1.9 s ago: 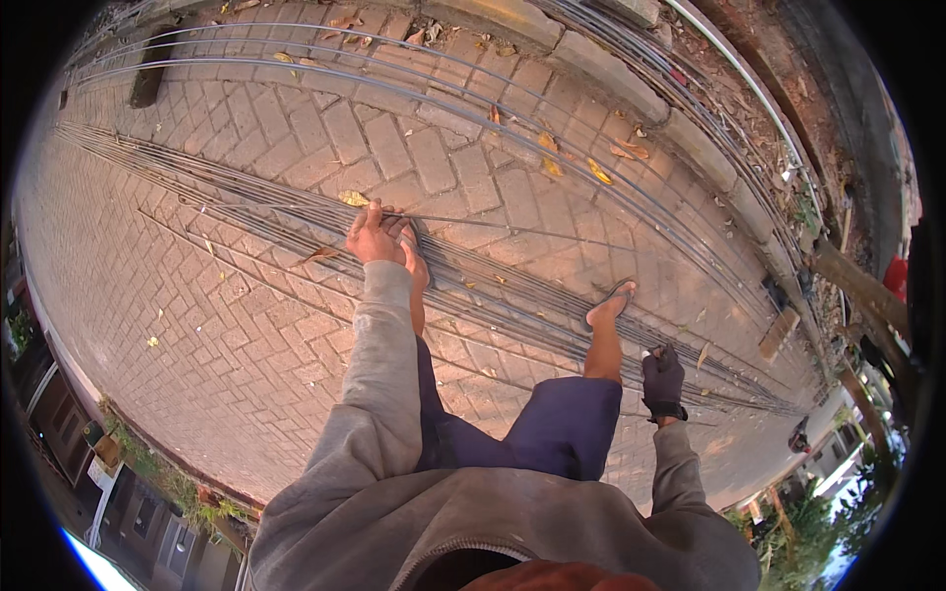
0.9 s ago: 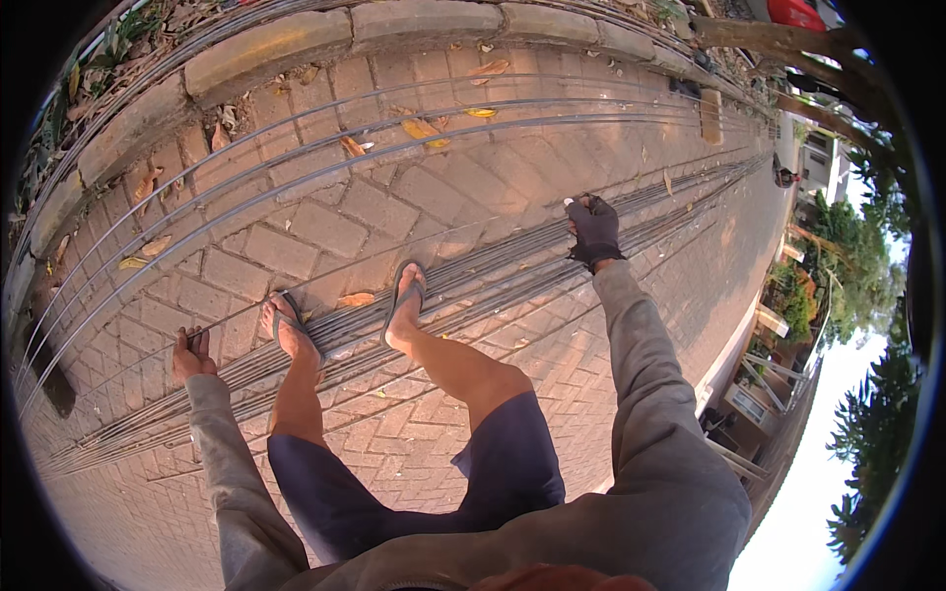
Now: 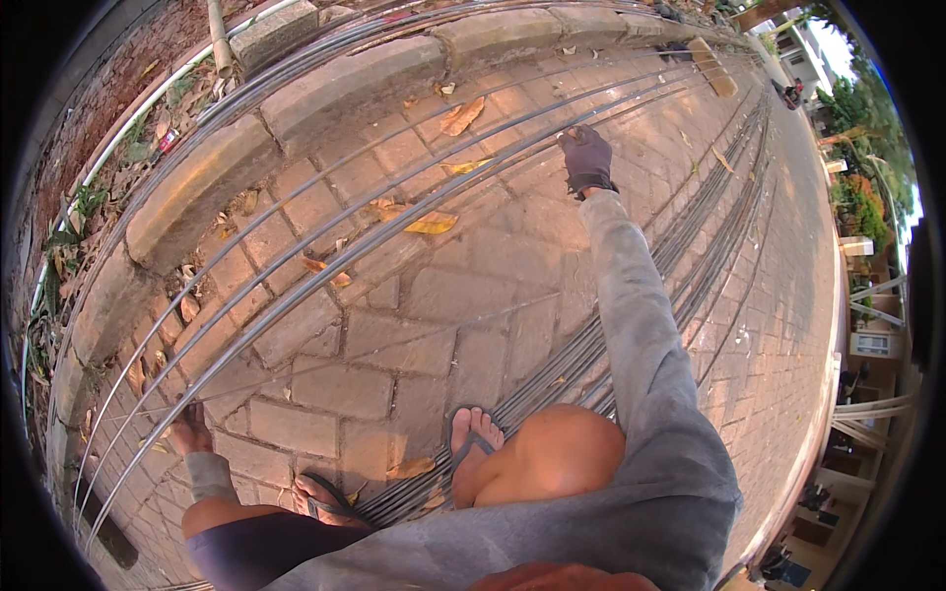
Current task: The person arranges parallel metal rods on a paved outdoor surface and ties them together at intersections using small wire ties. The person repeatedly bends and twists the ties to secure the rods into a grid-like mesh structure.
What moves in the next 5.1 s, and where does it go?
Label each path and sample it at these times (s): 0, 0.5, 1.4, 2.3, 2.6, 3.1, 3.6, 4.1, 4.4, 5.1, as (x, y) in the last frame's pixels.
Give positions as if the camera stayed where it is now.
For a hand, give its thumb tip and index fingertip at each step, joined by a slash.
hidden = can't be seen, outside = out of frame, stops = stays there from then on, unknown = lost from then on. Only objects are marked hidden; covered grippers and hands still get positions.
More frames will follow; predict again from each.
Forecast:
small white chalk piece: (560, 136) (544, 194) (604, 116) (582, 156) hidden hidden hidden (507, 185) (481, 175) (404, 255)
left hand: (170, 404)/(176, 393) (166, 412)/(170, 401) (155, 411)/(159, 405) (158, 412)/(163, 404) (162, 408)/(166, 400) (159, 409)/(166, 402) (160, 407)/(166, 397) (160, 413)/(167, 401) (165, 410)/(169, 399) (169, 401)/(173, 391)
right hand: (560, 137)/(569, 135) (545, 200)/(549, 194) (602, 117)/(608, 119) (580, 160)/(586, 150) (598, 152)/(606, 120) (591, 144)/(586, 105) (573, 147)/(582, 119) (513, 195)/(516, 190) (486, 183)/(488, 180) (415, 261)/(414, 251)

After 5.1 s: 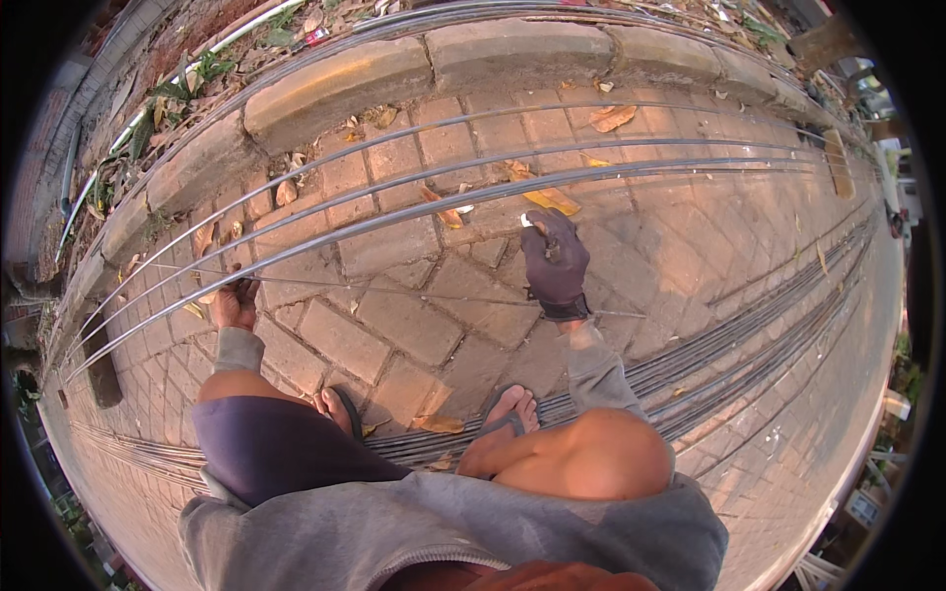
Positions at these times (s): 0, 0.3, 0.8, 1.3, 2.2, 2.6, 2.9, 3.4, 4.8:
short thin metal rod: (257, 279) (260, 278) (263, 278) (272, 287) (152, 389) (190, 365) (192, 338) (216, 326) (187, 314)
small white chalk piece: (526, 220) (508, 197) hidden hidden hidden hidden hidden hidden hidden
long steel rebar rod: (225, 284) (225, 284) (225, 284) (225, 284) (225, 284) (225, 284) (225, 284) (225, 284) (193, 302)
left hand: (227, 272)/(235, 265) (231, 273)/(239, 266) (230, 270)/(241, 261) (253, 283)/(257, 278) (136, 389)/(142, 385) (164, 366)/(169, 366) (165, 331)/(170, 329) (181, 330)/(188, 322) (162, 325)/(165, 319)
right hand: (533, 230)/(537, 220) (512, 210)/(517, 197) (505, 233)/(508, 226) (525, 263)/(521, 251) (442, 228)/(457, 220) (462, 244)/(474, 239) (534, 232)/(561, 236) (367, 357)/(385, 366) (473, 210)/(474, 216)

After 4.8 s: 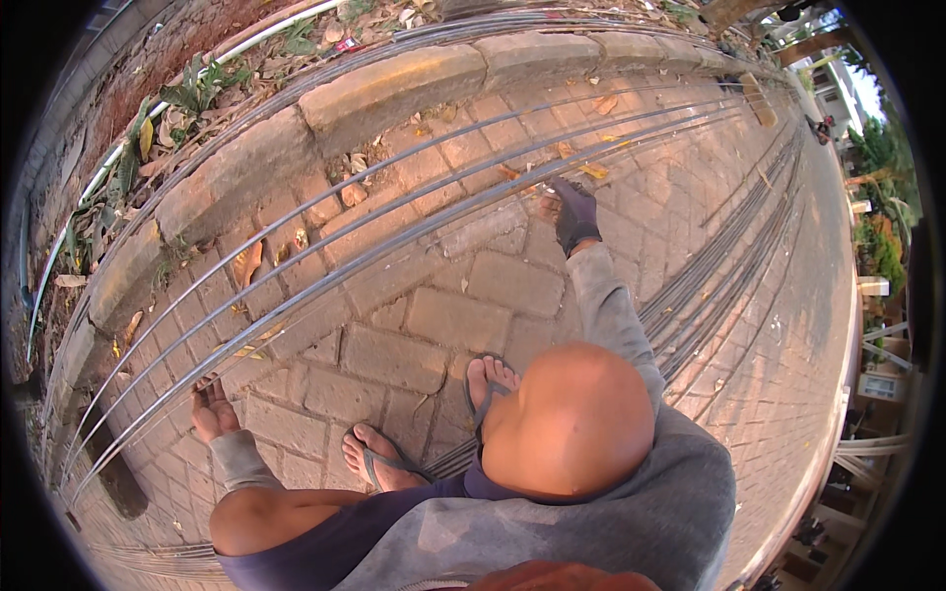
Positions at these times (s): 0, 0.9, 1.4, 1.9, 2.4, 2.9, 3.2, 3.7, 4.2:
small white chalk piece: hidden hidden (559, 207) (510, 194) (508, 191) (519, 223) (439, 237) (403, 243) (518, 206)
left hand: (192, 390)/(195, 381) (198, 381)/(201, 373) (197, 378)/(200, 368) (197, 375)/(200, 364) (197, 374)/(199, 363) (200, 369)/(203, 358) (202, 366)/(203, 357) (208, 372)/(209, 361) (207, 374)/(209, 363)
right hand: (555, 177)/(552, 184) (555, 170)/(558, 174) (564, 195)/(561, 200) (514, 201)/(516, 194) (512, 196)/(513, 195) (521, 228)/(525, 228) (448, 241)/(448, 237) (407, 246)/(412, 243) (518, 207)/(521, 208)

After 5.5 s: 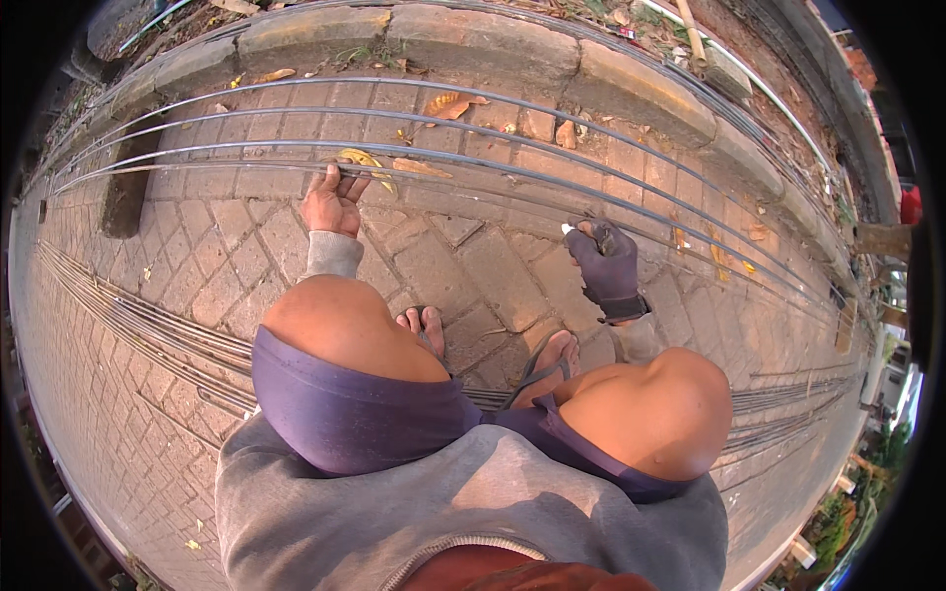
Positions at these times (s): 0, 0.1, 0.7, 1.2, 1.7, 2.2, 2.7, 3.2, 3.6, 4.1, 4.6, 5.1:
short thin metal rod: (347, 168) (347, 170) (354, 167) (359, 166) (373, 161) (369, 160) (367, 164) (357, 189) (320, 189) (324, 193) stops
small white chalk piece: (566, 229) (527, 204) (489, 178) (487, 196) (379, 152) (373, 151) (462, 119) (581, 194) (489, 187) (482, 205) (366, 165) (488, 198)
long steel rebar rod: (362, 168) (361, 168) (364, 161) (366, 162) (375, 154) (365, 153) (373, 156) (368, 155) (345, 157) (351, 162) (336, 163) (342, 165)
left hand: (330, 166)/(337, 162) (334, 166)/(340, 161) (341, 161)/(348, 158) (345, 163)/(353, 159) (357, 157)/(361, 157) (357, 154)/(365, 149) (353, 157)/(360, 153) (337, 175)/(346, 171) (292, 161)/(299, 158) (299, 157)/(306, 156) (308, 158)/(314, 158) (310, 159)/(318, 160)
right hand: (573, 237)/(572, 237) (536, 211)/(538, 210) (493, 179)/(500, 186) (491, 191)/(500, 195) (380, 149)/(386, 144) (374, 155)/(384, 151) (465, 116)/(474, 106) (590, 199)/(590, 186) (489, 201)/(495, 187) (481, 221)/(482, 205) (370, 184)/(369, 168) (369, 199)/(368, 190)

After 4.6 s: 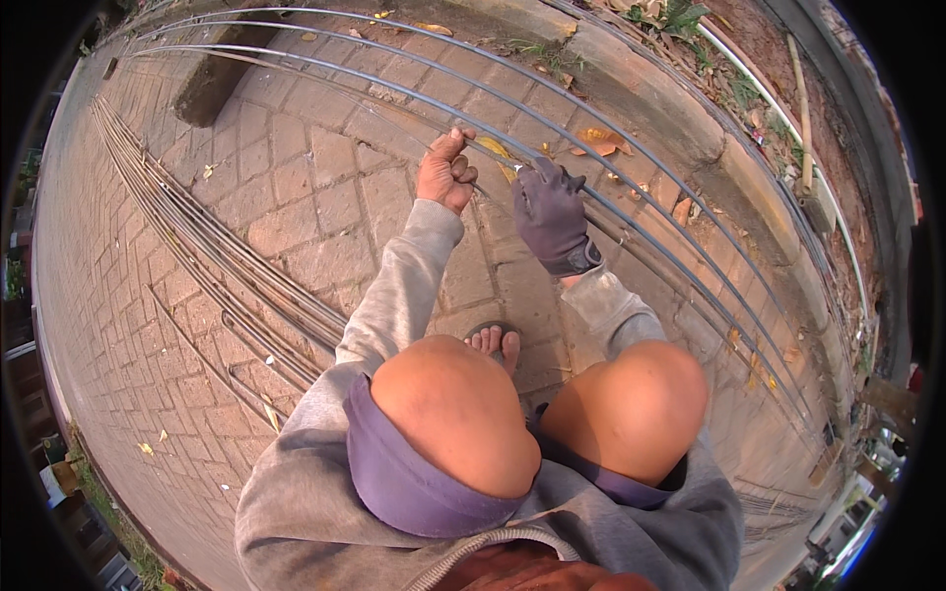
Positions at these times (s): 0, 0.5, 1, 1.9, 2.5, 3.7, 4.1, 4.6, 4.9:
short thin metal rod: (460, 176) (459, 179) (447, 173) (423, 169) (412, 163) (408, 174) (408, 183) (387, 177) (389, 183)
small white chalk piece: (519, 168) (616, 251) (681, 320) (700, 345) (701, 344) (771, 389) (772, 407) (773, 401) hidden
long steel rebar rod: (480, 149) (485, 154) (478, 158) (460, 154) (457, 153) (437, 156) (426, 169) (409, 162) (406, 172)
left hand: (454, 132)/(458, 133) (454, 133)/(461, 138) (436, 125)/(447, 130) (417, 119)/(429, 124) (408, 113)/(418, 118) (392, 119)/(406, 120) (387, 124)/(402, 124) (371, 123)/(383, 123) (368, 127)/(380, 125)
right hand: (516, 189)/(521, 173) (503, 201)/(505, 192) (672, 327)/(683, 323) (694, 351)/(694, 349) (701, 350)/(705, 351) (772, 392)/(771, 391) (775, 405)/(776, 405) (772, 402)/(773, 401) (729, 452)/(729, 454)

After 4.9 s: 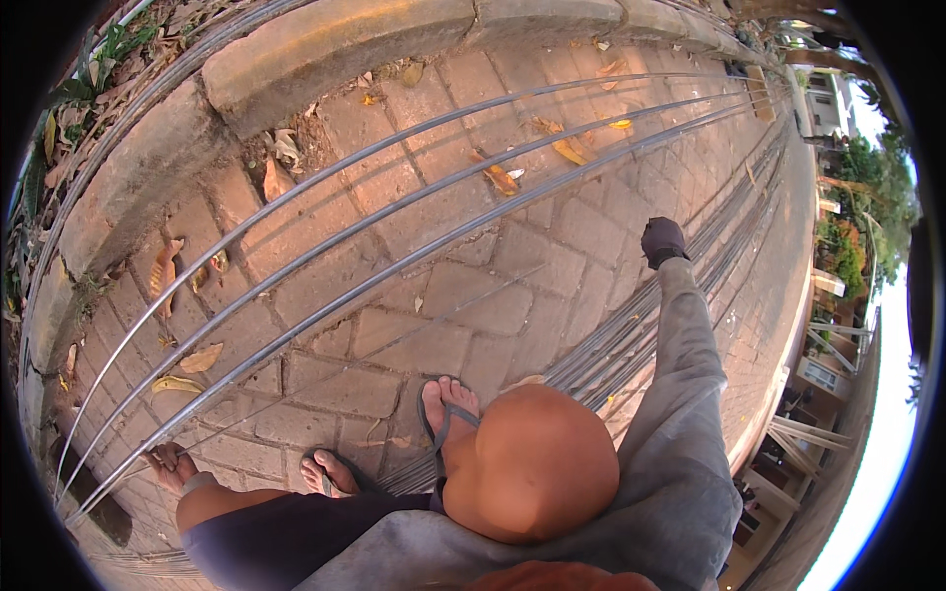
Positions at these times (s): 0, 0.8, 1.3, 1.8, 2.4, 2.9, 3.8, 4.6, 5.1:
short thin metal rod: (183, 451) (237, 506) outside hidden hidden (112, 567) hidden (92, 524) (97, 512)
small white chalk piece: hidden hidden hidden hidden hidden (110, 556) (88, 516) (86, 492) (89, 479)
long steel rebar rod: (179, 423) (189, 360) stops
left hand: (141, 456)/(140, 448) (214, 497)/(212, 494) outside unknown
right hand: (648, 233)/(650, 231) (706, 453)/(703, 446) (713, 490)/(716, 480) outside unknown

